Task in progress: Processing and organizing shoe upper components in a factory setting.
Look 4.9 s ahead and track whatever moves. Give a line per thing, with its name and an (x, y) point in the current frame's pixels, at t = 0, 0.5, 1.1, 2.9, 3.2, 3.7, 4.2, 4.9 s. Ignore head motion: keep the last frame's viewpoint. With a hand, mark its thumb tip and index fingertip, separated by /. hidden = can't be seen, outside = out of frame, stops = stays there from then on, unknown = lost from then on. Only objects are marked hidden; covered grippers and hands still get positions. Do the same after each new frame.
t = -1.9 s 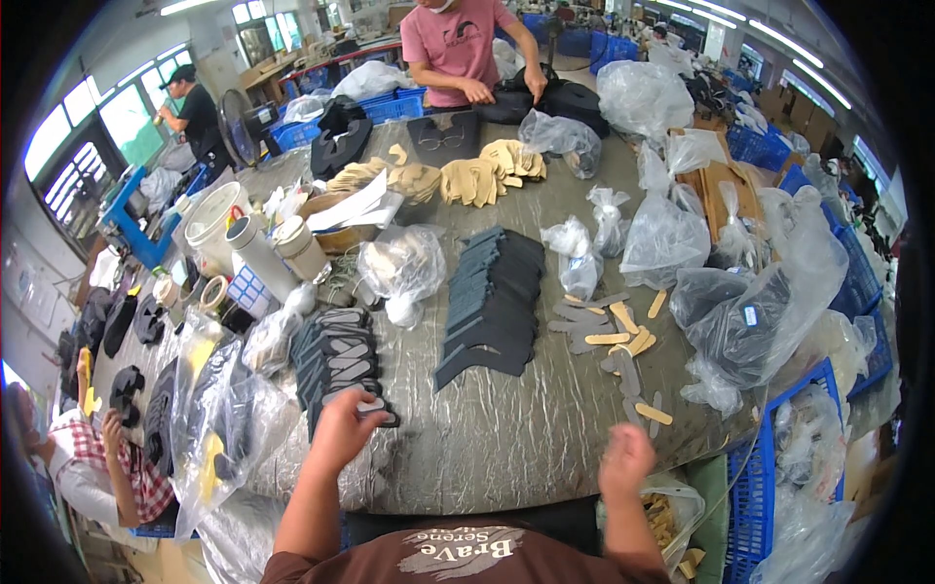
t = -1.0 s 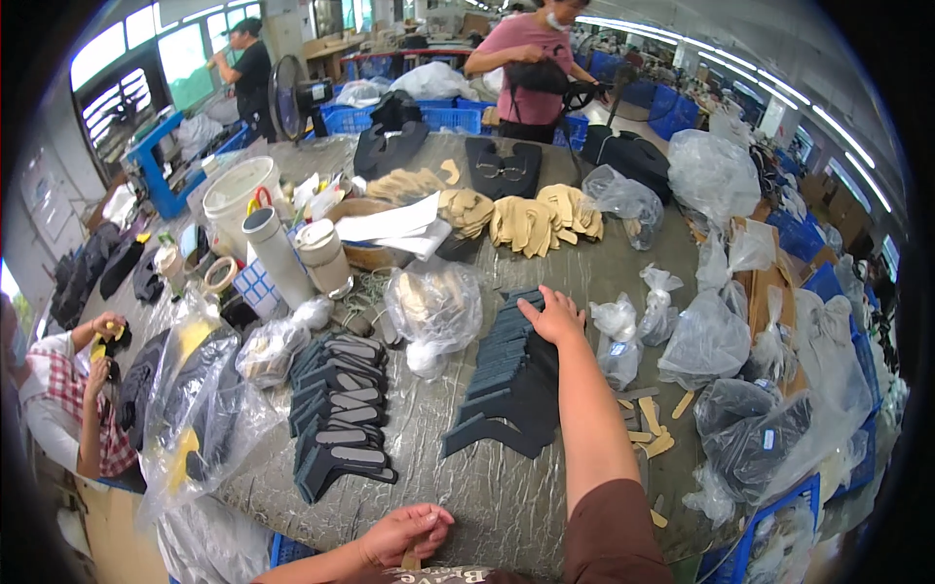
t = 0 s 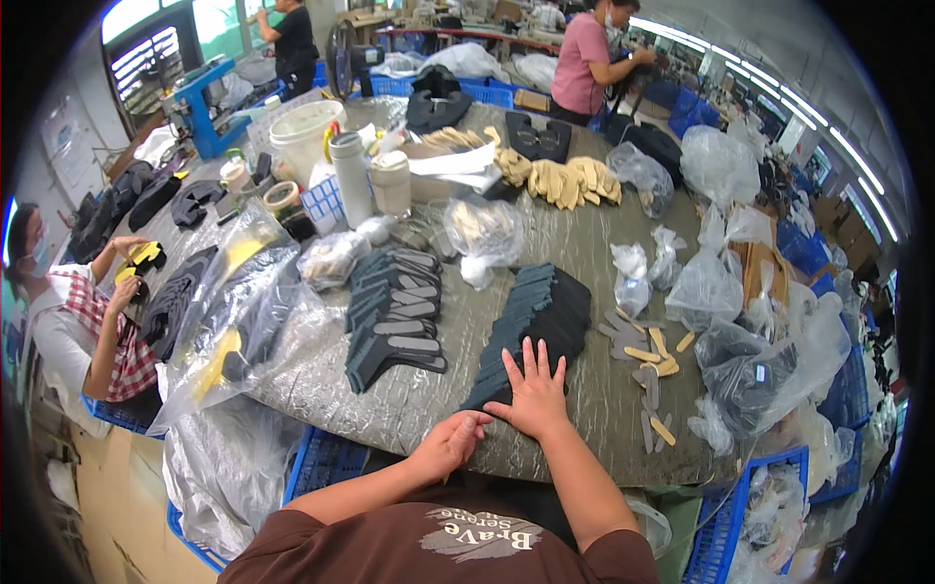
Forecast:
dark fabric shoe piece: (492, 397) (503, 409) (518, 427) (518, 427) (517, 428) (404, 351) (393, 356) (393, 356)
gray adhesive strip: hidden hidden (459, 428) (503, 446) (505, 443) (408, 343) stops
left hand: (471, 424)/(486, 423) (489, 471)/(484, 396) (463, 450)/(471, 404) (480, 436)/(474, 435) (483, 432)/(480, 429) (392, 361)/(380, 354) (531, 488)/(538, 412) (524, 492)/(532, 411)
right hand: (487, 412)/(508, 354) (467, 437)/(464, 432) (461, 443)/(457, 442) (522, 475)/(523, 469) (522, 473)/(523, 465) (523, 452)/(528, 437) (499, 453)/(496, 448) (494, 455)/(493, 455)

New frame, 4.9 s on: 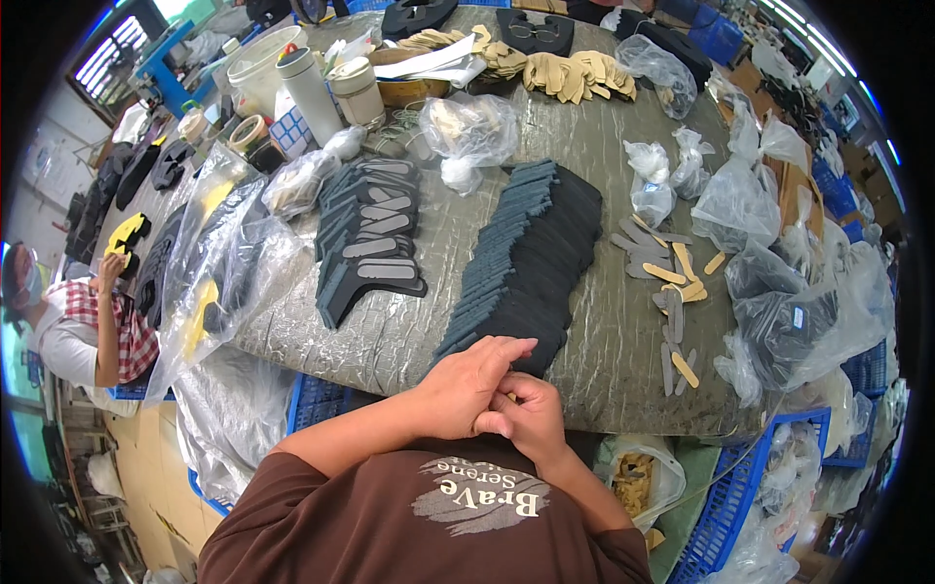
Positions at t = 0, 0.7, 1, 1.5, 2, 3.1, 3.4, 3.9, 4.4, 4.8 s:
dark fabric shoe piece: (518, 328) (518, 328) (518, 328) (518, 328) (511, 356) (391, 281) (361, 289) stops
gray adhesive strip: hidden (491, 379) (510, 416) (493, 367) (495, 368) (390, 278) (378, 280) stops
gray adhesive strip: hidden hidden hidden hidden hidden hidden hidden hidden (492, 385) (500, 338)
tan backing paper scraps: hidden hidden hidden hidden hidden hidden hidden (516, 387) (518, 419) (580, 386)
left hand: (509, 449)/(527, 342) (480, 344)/(516, 344) (497, 387)/(508, 370) (462, 351)/(459, 355) (466, 356)/(462, 356) (397, 300)/(380, 268) (519, 436)/(522, 336) (502, 372)/(525, 348) (492, 356)/(496, 345) (466, 345)/(459, 344)
right hand: (483, 395)/(483, 394) (501, 387)/(502, 386) (517, 381)/(507, 377) (518, 406)/(517, 394) (515, 404)/(515, 394) (505, 386)/(503, 379) (481, 387)/(479, 385) (489, 386)/(489, 386) (517, 383)/(513, 380) (607, 361)/(603, 369)

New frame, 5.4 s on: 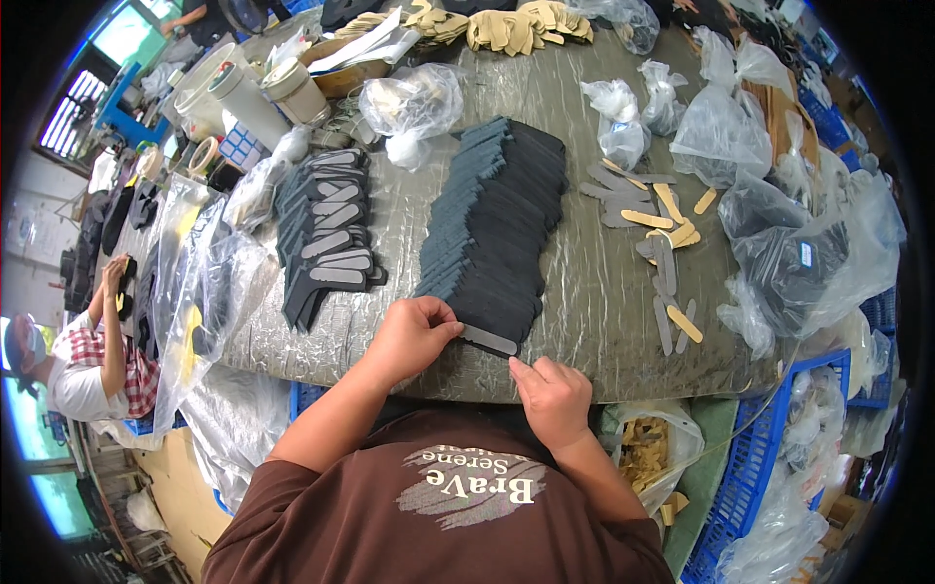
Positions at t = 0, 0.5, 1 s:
left hand: (457, 328)/(448, 327) (456, 329)/(448, 330) (435, 320)/(428, 318)

